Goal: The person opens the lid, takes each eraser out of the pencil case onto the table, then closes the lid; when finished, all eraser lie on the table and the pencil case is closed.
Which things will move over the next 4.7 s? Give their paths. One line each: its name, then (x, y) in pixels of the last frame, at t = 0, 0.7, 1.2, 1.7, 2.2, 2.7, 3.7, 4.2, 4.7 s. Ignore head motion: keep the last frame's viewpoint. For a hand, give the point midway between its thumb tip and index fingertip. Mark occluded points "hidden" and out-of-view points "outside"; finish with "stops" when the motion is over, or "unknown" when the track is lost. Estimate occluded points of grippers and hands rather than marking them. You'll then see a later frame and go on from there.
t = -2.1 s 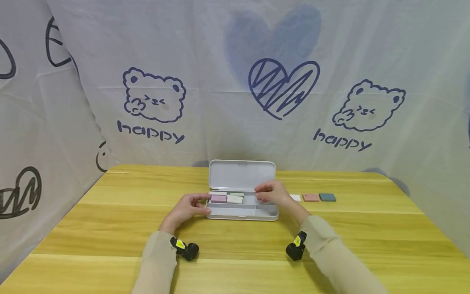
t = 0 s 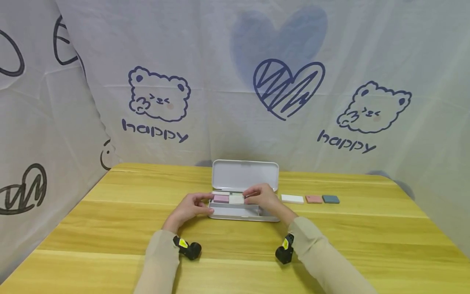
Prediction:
small off-white eraser: (236, 198) (236, 198) (240, 196) (250, 194) (266, 192) (285, 195) (293, 205) stops
right hand: (241, 196) (239, 196) (244, 192) (253, 190) (270, 188) (288, 191) (294, 199) stops

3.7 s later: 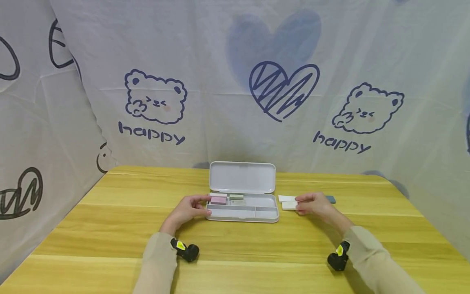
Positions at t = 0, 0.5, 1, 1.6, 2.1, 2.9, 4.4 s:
right hand: (291, 200) (291, 201) (293, 199) (284, 194) (272, 192) (251, 194) (241, 199)

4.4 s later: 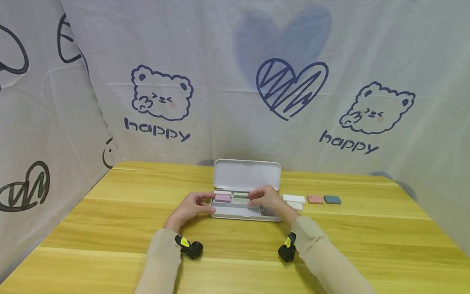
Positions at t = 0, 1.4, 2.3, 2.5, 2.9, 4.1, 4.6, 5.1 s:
light gray eraser: (241, 201) (243, 198) (256, 197) (261, 197) (274, 198) (313, 202) (315, 207) (314, 207)
right hand: (246, 197) (246, 194) (259, 191) (264, 192) (277, 194) (311, 198) (313, 201) (313, 203)

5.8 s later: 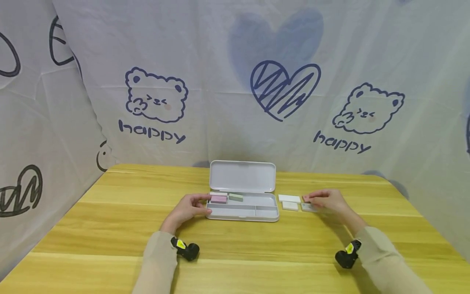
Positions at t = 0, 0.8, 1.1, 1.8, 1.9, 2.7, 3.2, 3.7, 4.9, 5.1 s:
pale green eraser: (236, 197) (236, 197) (236, 197) (236, 197) (236, 197) (235, 196) (234, 196) (235, 197) (246, 197) (250, 197)
right hand: (303, 195) (281, 191) (272, 189) (249, 191) (247, 192) (238, 196) (238, 197) (239, 198) (248, 194) (253, 193)

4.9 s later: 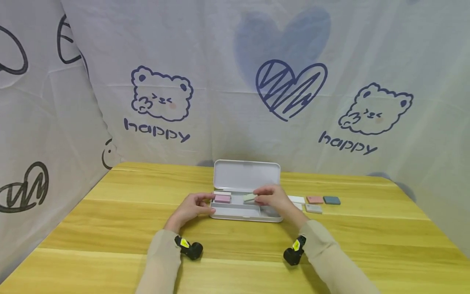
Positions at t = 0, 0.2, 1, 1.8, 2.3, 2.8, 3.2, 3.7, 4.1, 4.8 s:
pale green eraser: (250, 197) (254, 197) (276, 198) (299, 202) (316, 206) (328, 206) (332, 208) stops
right hand: (252, 194) (257, 193) (277, 196) (299, 199) (315, 203) (328, 203) (331, 203) (329, 205) (330, 205) (332, 194)

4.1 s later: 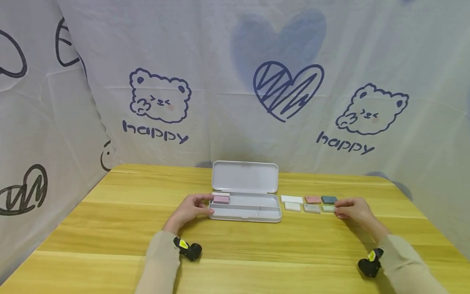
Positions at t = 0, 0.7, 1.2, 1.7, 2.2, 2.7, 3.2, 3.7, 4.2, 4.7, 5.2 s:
right hand: (328, 205) (330, 194) (313, 188) (294, 187) (276, 186) (253, 188) (235, 191) (228, 195) (227, 196) stops

